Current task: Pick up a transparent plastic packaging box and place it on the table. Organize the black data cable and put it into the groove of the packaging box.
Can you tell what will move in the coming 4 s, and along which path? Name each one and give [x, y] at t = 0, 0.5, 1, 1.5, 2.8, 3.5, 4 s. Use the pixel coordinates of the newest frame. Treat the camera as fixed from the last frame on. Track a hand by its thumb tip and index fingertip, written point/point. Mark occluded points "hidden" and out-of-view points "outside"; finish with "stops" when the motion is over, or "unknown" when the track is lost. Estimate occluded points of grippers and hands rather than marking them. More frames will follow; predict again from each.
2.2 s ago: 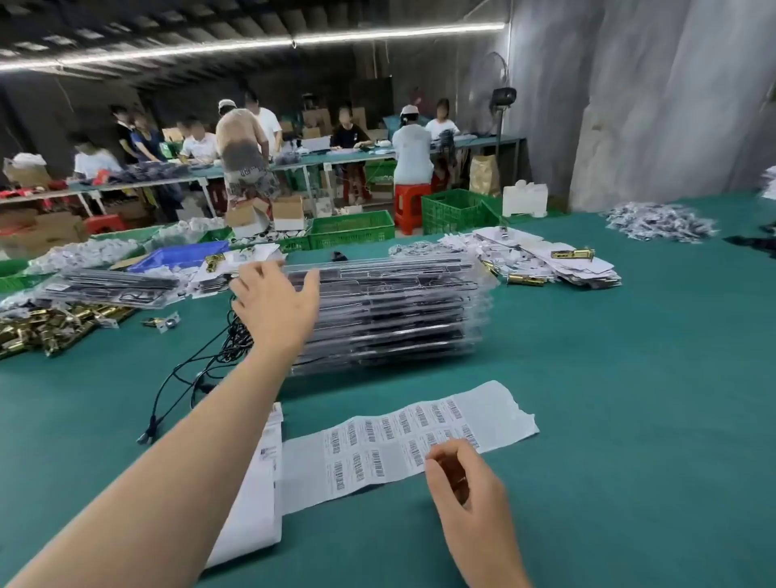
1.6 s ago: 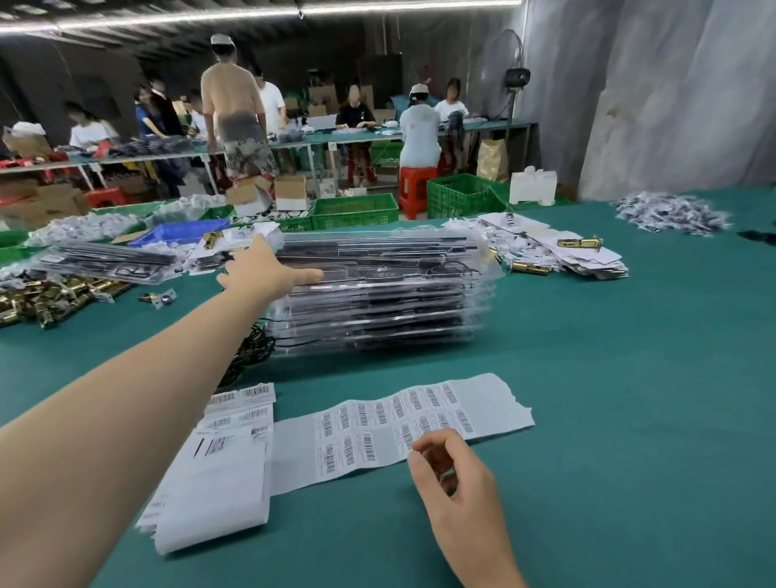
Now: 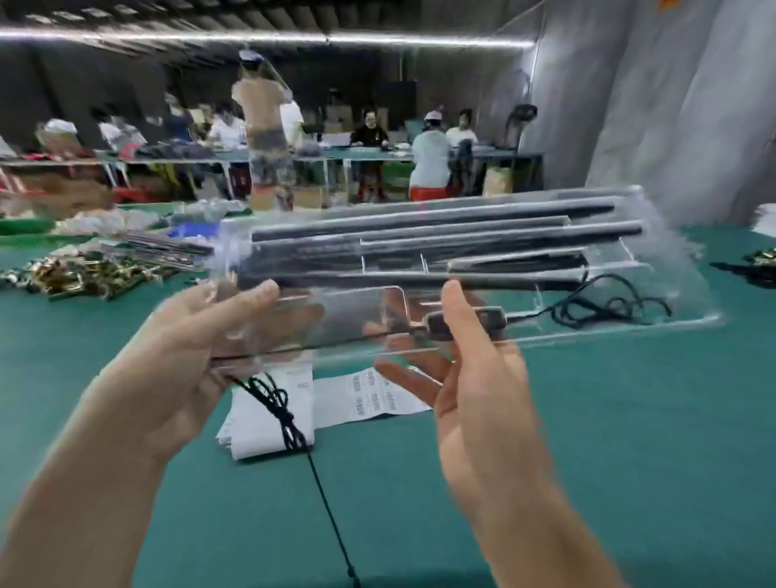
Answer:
transparent plastic packaging box with black rods: [455, 276] [501, 435] [495, 426] [490, 426] [465, 436] [455, 444] [452, 443]
black USB data cable: [274, 406] [290, 491] [291, 483] [280, 500] [318, 569] [382, 579] [402, 543]
left hand: [270, 290]/[286, 280] [343, 444]/[348, 434] [327, 472]/[334, 461] [318, 485]/[320, 438] [322, 575]/[334, 572] outside [416, 532]/[426, 526]
right hand: [437, 292]/[425, 314] [489, 438]/[483, 442] [481, 429]/[477, 437] [476, 421]/[467, 432] [468, 462]/[450, 464] [452, 463]/[434, 470] [463, 474]/[441, 485]

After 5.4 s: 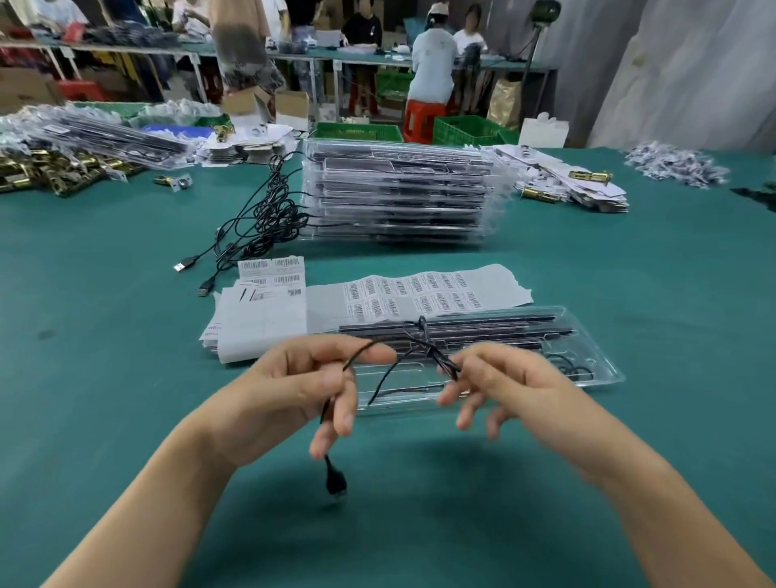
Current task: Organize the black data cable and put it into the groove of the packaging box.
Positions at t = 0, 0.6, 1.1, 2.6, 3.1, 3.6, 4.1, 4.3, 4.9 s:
black USB data cable: [418, 349] [398, 329] [397, 335] [382, 377] [385, 364] [388, 364] [409, 340] [404, 347] [389, 376]
left hand: [349, 376]/[392, 353] [340, 325]/[339, 327] [383, 370]/[390, 365] [380, 358]/[378, 365] [367, 332]/[389, 353] [385, 365]/[410, 343] [347, 358]/[349, 354] [352, 353]/[351, 349] [392, 369]/[395, 363]
right hand: [453, 359]/[444, 373] [424, 332]/[418, 345] [417, 342]/[415, 327] [387, 382]/[393, 355] [399, 369]/[412, 367] [393, 373]/[408, 366] [422, 352]/[424, 362] [420, 359]/[424, 369] [391, 378]/[396, 383]

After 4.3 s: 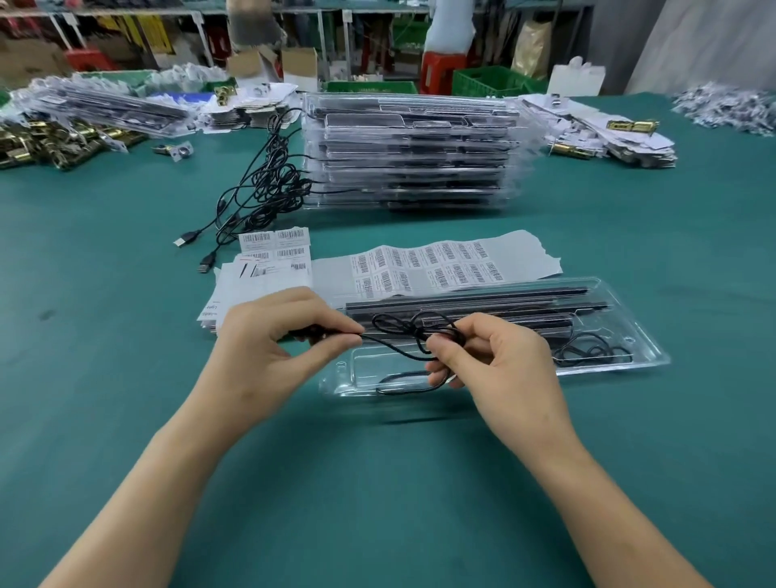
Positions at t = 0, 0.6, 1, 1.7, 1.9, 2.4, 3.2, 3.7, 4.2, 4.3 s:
black USB data cable: [415, 329] [398, 362] [410, 327] [391, 360] [394, 357] [399, 362] [396, 362] [400, 356] stops
left hand: [355, 336]/[354, 332] [400, 354]/[404, 348] [365, 323]/[361, 315] [353, 307]/[346, 282] [361, 331]/[382, 306] [401, 375]/[407, 332] [389, 379]/[404, 331] [382, 355]/[398, 325] [378, 349]/[394, 320] [376, 352]/[397, 325]
right hand: [433, 341]/[437, 352] [400, 364]/[405, 369] [429, 338]/[430, 349] [415, 362]/[417, 363] [417, 358]/[419, 359] [418, 361]/[416, 361] [416, 362]/[424, 354] [420, 353]/[415, 341] [427, 327]/[390, 368] [423, 335]/[389, 362]

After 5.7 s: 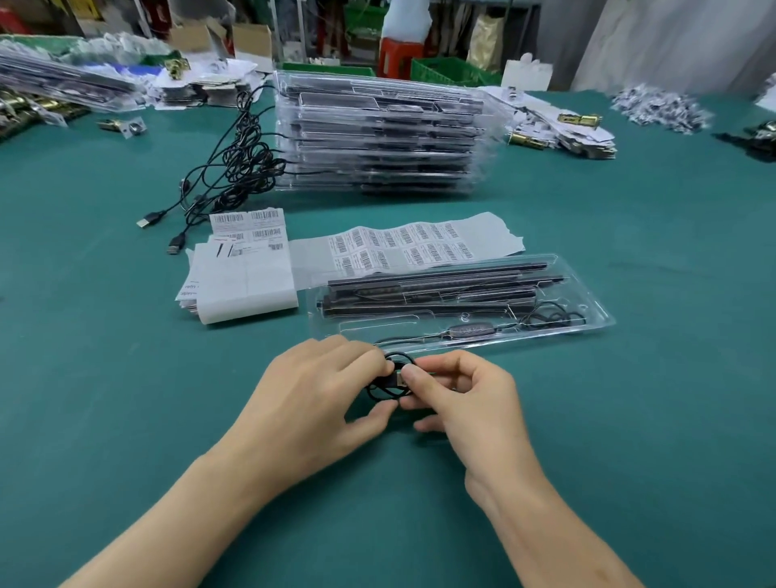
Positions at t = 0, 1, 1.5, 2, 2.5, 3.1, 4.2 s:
transparent plastic packaging box with black rods: [455, 306] [455, 306] [455, 306] [455, 305] [438, 302] stops
black USB data cable: [388, 376] [384, 366] [391, 361] [388, 368] [415, 380] [415, 365] [412, 371]
left hand: [389, 401]/[381, 378] [387, 378]/[374, 369] [378, 368]/[386, 351] [361, 355]/[377, 329] [386, 364]/[385, 351] [384, 355]/[375, 358] [381, 350]/[376, 353]
right hand: [405, 372]/[415, 368] [403, 361]/[376, 381] [403, 354]/[383, 363] [409, 365]/[394, 377] [435, 371]/[420, 388] [433, 351]/[427, 366] [428, 362]/[426, 376]

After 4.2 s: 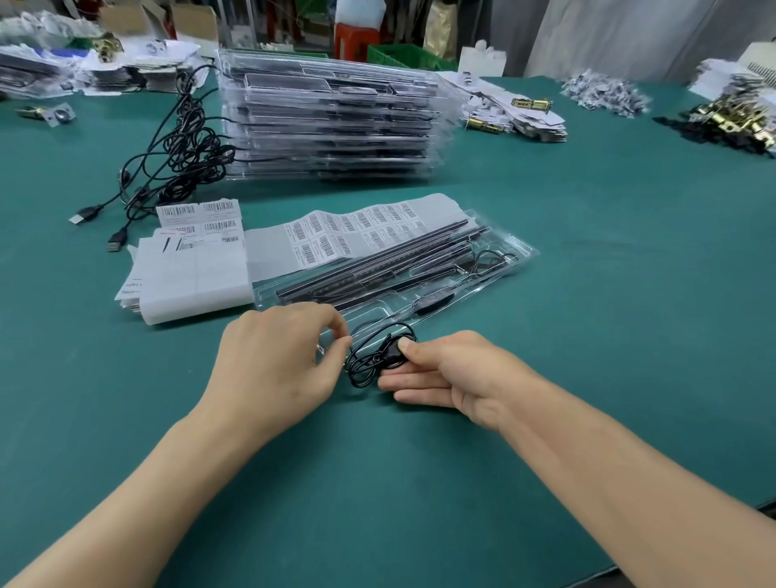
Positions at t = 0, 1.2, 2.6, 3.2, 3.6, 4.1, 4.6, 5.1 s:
black USB data cable: [378, 356] [383, 353] [388, 346] [389, 343] [395, 336] stops
left hand: [345, 338]/[340, 341] [373, 334]/[370, 297] [374, 321]/[359, 322] [373, 313]/[355, 319] [376, 316]/[355, 324] [397, 347]/[360, 331] [395, 340]/[362, 329] [387, 336]/[365, 320]
right hand: [394, 346]/[392, 360] [398, 335]/[382, 354] [397, 316]/[390, 337] [398, 316]/[395, 337] [411, 308]/[422, 321] [413, 318]/[417, 326] [407, 316]/[424, 326] [402, 310]/[427, 321]

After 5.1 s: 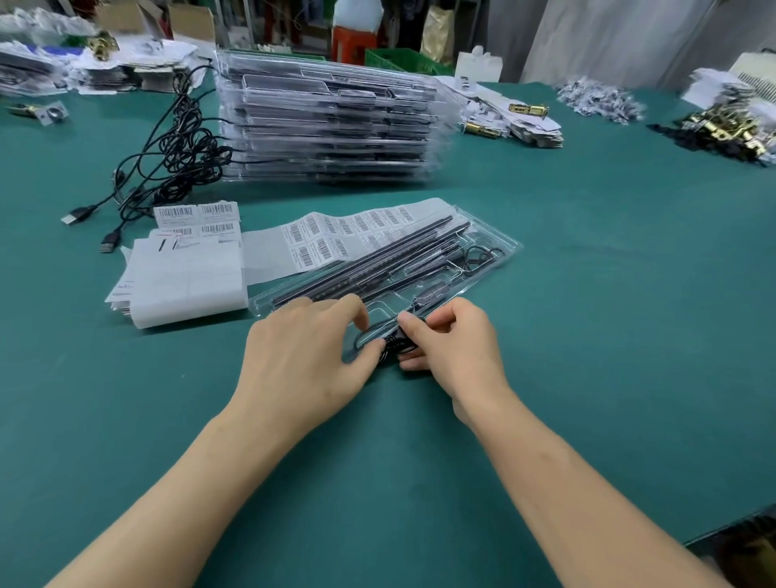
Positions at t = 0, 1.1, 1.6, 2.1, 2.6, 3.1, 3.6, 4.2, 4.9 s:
black USB data cable: [393, 344] [387, 343] [387, 340] [386, 340] [382, 333] [377, 336] [360, 334] [355, 335] [358, 342]
left hand: [385, 341]/[363, 325] [352, 344]/[335, 352] [352, 340]/[334, 351] [356, 342]/[340, 350] [353, 343]/[338, 350] [354, 345]/[338, 352] [348, 345]/[333, 353] [349, 359]/[333, 361] [367, 365]/[385, 330]
right hand: [400, 315]/[425, 325] [406, 311]/[413, 322] [402, 321]/[422, 309] [398, 321]/[410, 311] [383, 337]/[399, 306] [393, 338]/[406, 322] [390, 348]/[390, 326] [414, 366]/[402, 327] [399, 369]/[391, 343]

